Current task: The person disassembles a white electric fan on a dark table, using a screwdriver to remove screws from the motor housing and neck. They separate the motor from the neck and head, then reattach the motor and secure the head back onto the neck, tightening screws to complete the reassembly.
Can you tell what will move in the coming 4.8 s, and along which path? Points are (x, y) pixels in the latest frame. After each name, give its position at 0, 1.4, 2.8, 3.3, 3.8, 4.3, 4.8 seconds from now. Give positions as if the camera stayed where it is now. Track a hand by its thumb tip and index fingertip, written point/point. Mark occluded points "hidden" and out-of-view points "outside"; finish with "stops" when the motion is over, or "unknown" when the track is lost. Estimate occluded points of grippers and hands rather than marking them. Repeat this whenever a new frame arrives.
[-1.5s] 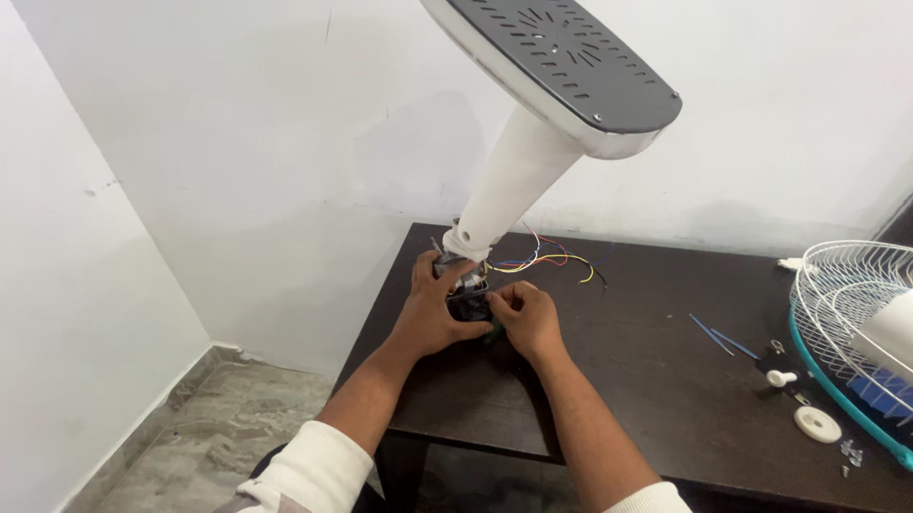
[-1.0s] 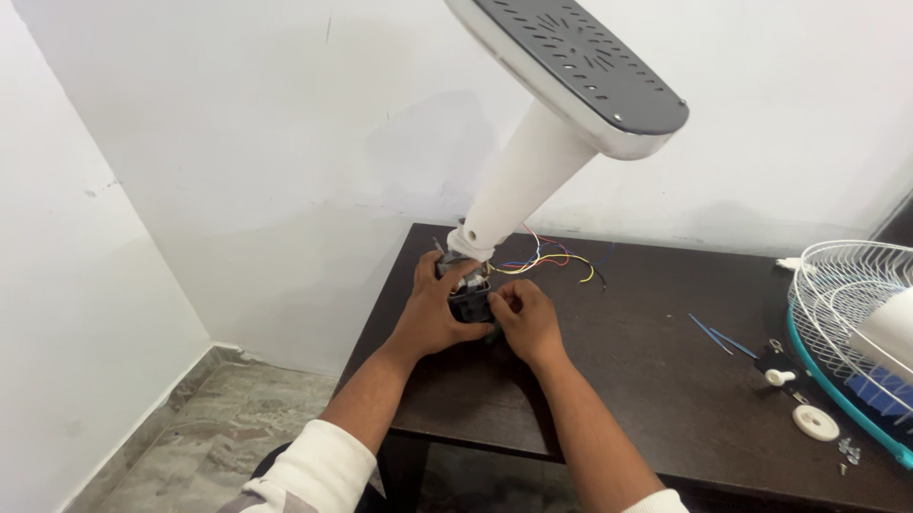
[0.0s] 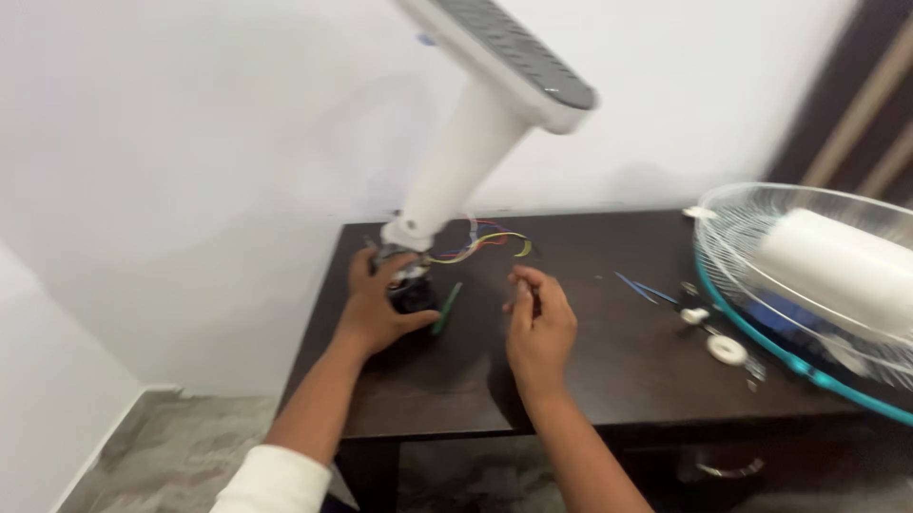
right hand: (521, 282)/(516, 272) (762, 393)/(771, 390) (768, 405)/(772, 401) (768, 409)/(787, 395) (774, 403)/(783, 400) (769, 402)/(780, 400) (471, 317)/(482, 294)

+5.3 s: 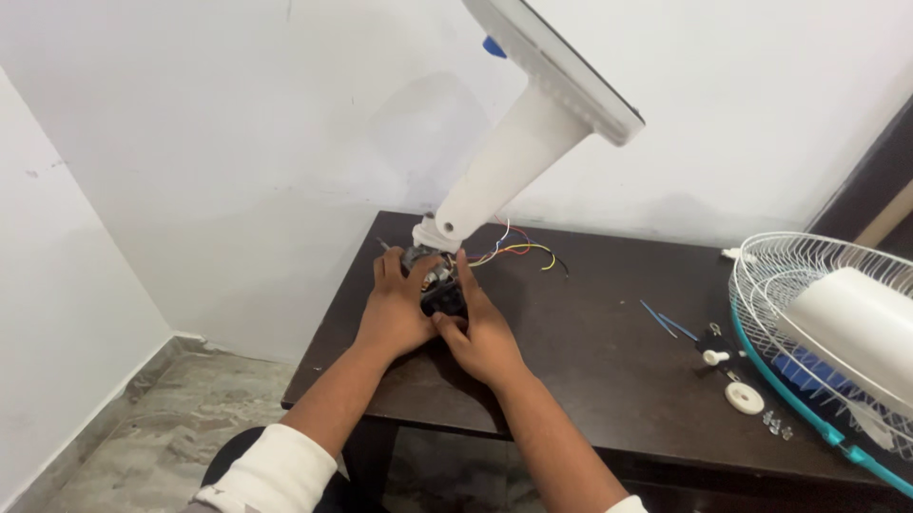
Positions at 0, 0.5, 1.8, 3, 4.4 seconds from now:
white fan stand with motor: (519, 148) (513, 147) (491, 127) (463, 174) (487, 133)
black plastic gearbox cover: (444, 299) (449, 301) (580, 302) (626, 352) (626, 352)
left hand: (451, 322)/(434, 260) (449, 320)/(435, 255) (446, 310)/(438, 257) (443, 296)/(436, 248) (442, 305)/(435, 255)
right hand: (440, 318)/(466, 252) (447, 312)/(464, 259) (573, 302)/(593, 290) outside outside/(424, 501)

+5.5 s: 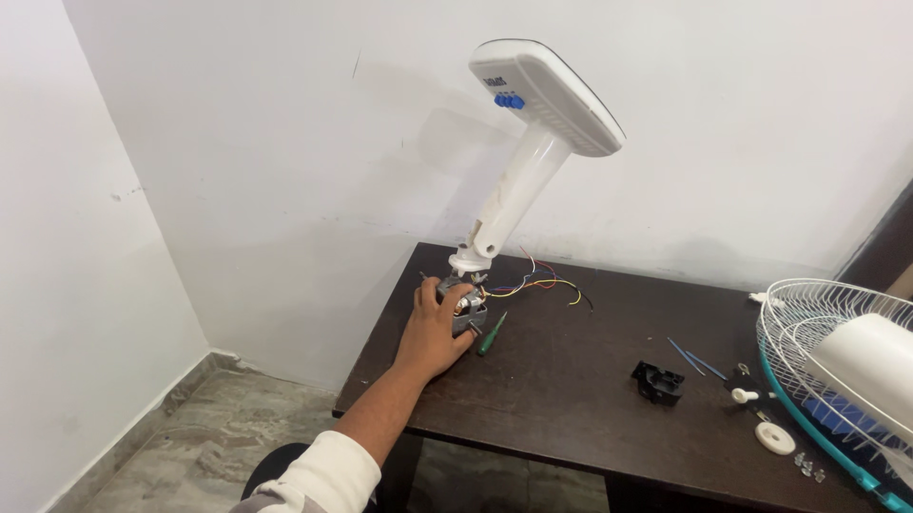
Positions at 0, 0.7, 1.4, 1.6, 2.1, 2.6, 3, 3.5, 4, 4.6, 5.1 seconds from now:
white fan stand with motor: (524, 178) (518, 188) (516, 193) (516, 192) (512, 192) (511, 193) (507, 188) (514, 195) (527, 202) (526, 206) (529, 210)
left hand: (471, 337)/(467, 287) (467, 337)/(457, 283) (472, 336)/(444, 282) (473, 336)/(445, 282) (475, 339)/(445, 283) (476, 341)/(447, 283) (474, 339)/(448, 282) (477, 346)/(443, 284) (476, 348)/(452, 288) stops
right hand: (467, 499)/(470, 486) (468, 330)/(479, 322) (482, 327)/(492, 337) (482, 327)/(492, 336) (487, 324)/(494, 333) (486, 329)/(493, 334) (486, 331)/(494, 330) (494, 327)/(496, 327) (498, 334)/(498, 333) stops

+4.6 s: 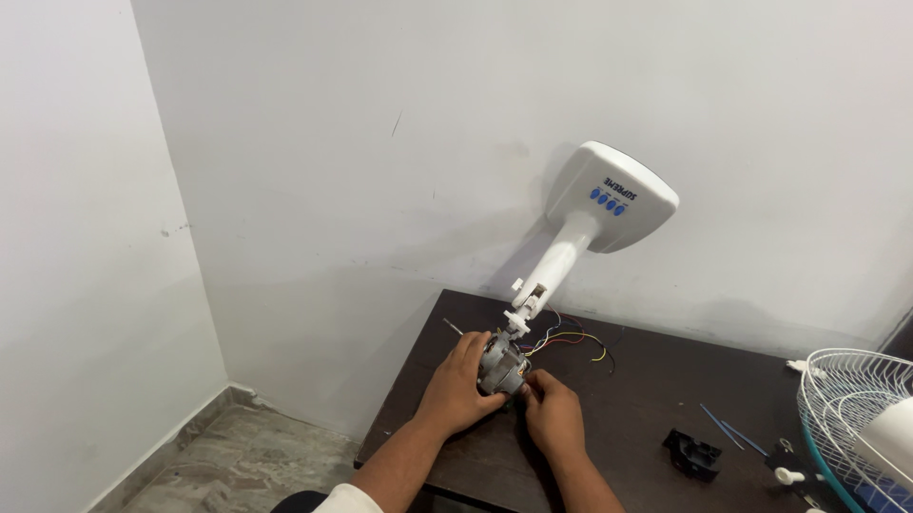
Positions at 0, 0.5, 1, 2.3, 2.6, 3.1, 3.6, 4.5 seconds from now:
white fan stand with motor: (561, 256) (563, 261) (569, 263) (572, 265) (573, 268) (571, 270) (579, 273) (579, 279)
left hand: (502, 399)/(485, 333) (502, 398)/(485, 334) (499, 401)/(489, 336) (501, 399)/(494, 334) (502, 398)/(496, 334) (501, 396)/(500, 334) (502, 400)/(509, 340) (496, 394)/(509, 343)
right hand: (523, 385)/(525, 382) (523, 386)/(525, 381) (521, 388)/(523, 381) (523, 365)/(525, 384) stops

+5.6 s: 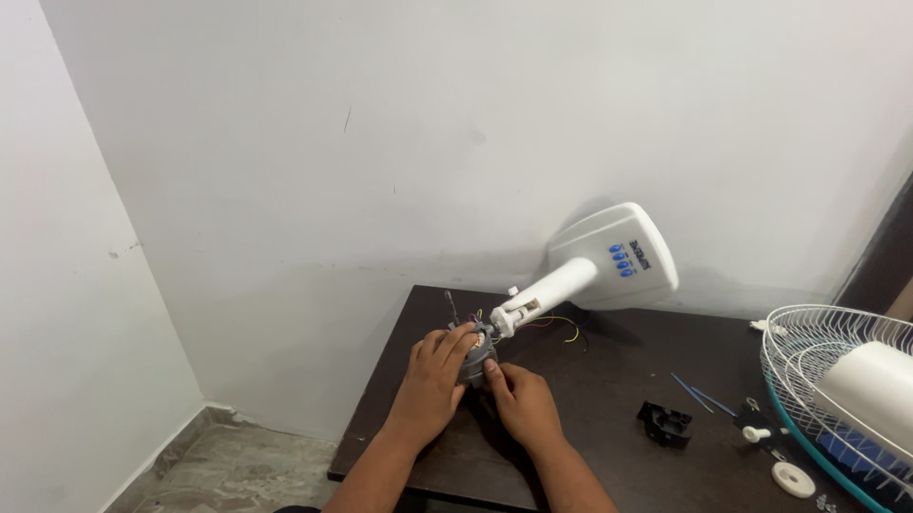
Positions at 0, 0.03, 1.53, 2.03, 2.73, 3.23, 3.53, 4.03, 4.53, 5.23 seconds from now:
white fan stand with motor: (553, 288) (554, 289) (564, 302) (566, 303) (550, 296) (551, 305) (550, 293) (556, 306) (545, 303) (536, 306)
green screwdriver: hidden hidden (500, 376) (500, 376) (500, 376) (500, 376) (501, 358) (572, 349) (539, 341) (548, 351)
left hand: (463, 388)/(473, 337) (462, 388)/(473, 337) (457, 384)/(466, 331) (452, 383)/(468, 336) (470, 367)/(441, 316) (466, 328)/(471, 299) (510, 308)/(500, 284) (514, 321)/(510, 305) (516, 312)/(502, 324) (502, 300)/(491, 336)
right hand: (487, 361)/(490, 386) (487, 362)/(489, 385) (508, 354)/(508, 345) (536, 341)/(567, 319) (503, 358)/(512, 335) (516, 359)/(522, 350) (507, 368)/(515, 365) (555, 344)/(548, 349) (521, 358)/(531, 329) (534, 342)/(537, 338)

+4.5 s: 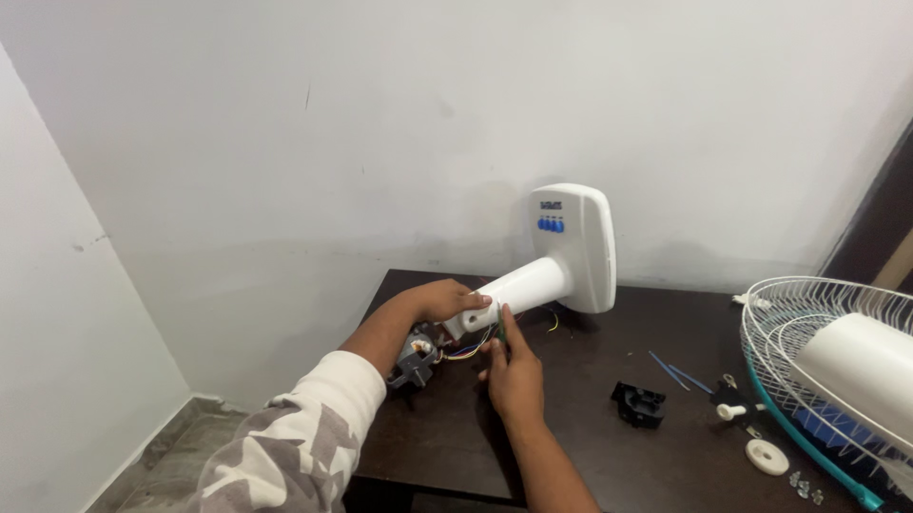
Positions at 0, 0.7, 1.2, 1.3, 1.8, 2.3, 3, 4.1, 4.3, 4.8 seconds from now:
white fan stand with motor: (519, 289) (511, 292) (516, 299) (523, 299) (543, 289) (547, 293) (532, 274) (498, 266) stops
green screwdriver: (501, 328) (502, 337) (507, 335) (510, 339) (509, 336) (519, 338) (511, 334) (512, 331) (516, 330) (527, 309)
left hand: (489, 299)/(478, 311) (476, 287)/(467, 324) (478, 295)/(479, 308) (471, 289)/(479, 300) (483, 318)/(507, 298) (486, 312)/(502, 300) (493, 293)/(492, 284) (500, 295)/(481, 292) (488, 306)/(485, 315) (475, 300)/(487, 284)
right hand: (492, 346)/(504, 316) (502, 329)/(506, 324) (504, 326)/(512, 313) (499, 321)/(511, 317) (487, 317)/(498, 322) (486, 326)/(510, 322) (491, 315)/(499, 308) (493, 321)/(496, 306) (498, 325)/(503, 308) (517, 314)/(512, 308)

